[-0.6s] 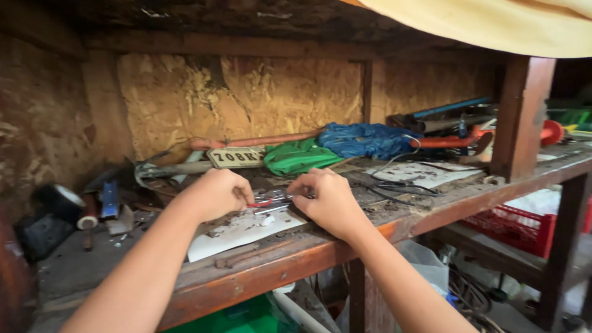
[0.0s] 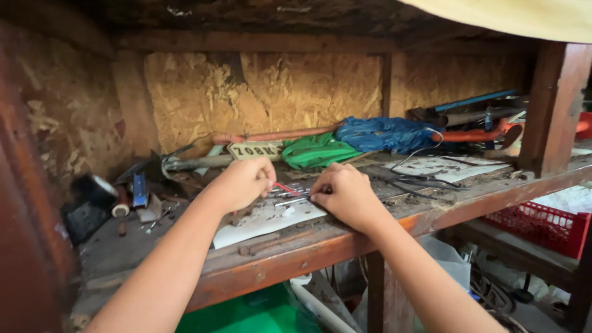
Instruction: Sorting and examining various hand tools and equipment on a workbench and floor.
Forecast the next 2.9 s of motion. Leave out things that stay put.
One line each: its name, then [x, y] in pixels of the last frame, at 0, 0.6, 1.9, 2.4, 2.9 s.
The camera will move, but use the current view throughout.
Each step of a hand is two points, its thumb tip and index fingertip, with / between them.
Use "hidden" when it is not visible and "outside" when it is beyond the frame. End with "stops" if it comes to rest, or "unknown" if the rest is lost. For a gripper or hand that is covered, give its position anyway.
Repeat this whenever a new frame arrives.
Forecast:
short red wire: [281, 187] [285, 185] [280, 164] [290, 163] [406, 180]
small white plastic piece: [288, 212] [288, 212] [291, 212] [306, 181] [425, 194]
left hand: [266, 185]/[269, 183] [276, 184]/[278, 182] [276, 167]/[280, 174] [284, 166]/[287, 175] [398, 180]/[389, 180]
right hand: [315, 199]/[314, 197] [315, 201]/[313, 196] [299, 212]/[295, 205] [319, 180]/[316, 178] [443, 191]/[431, 191]

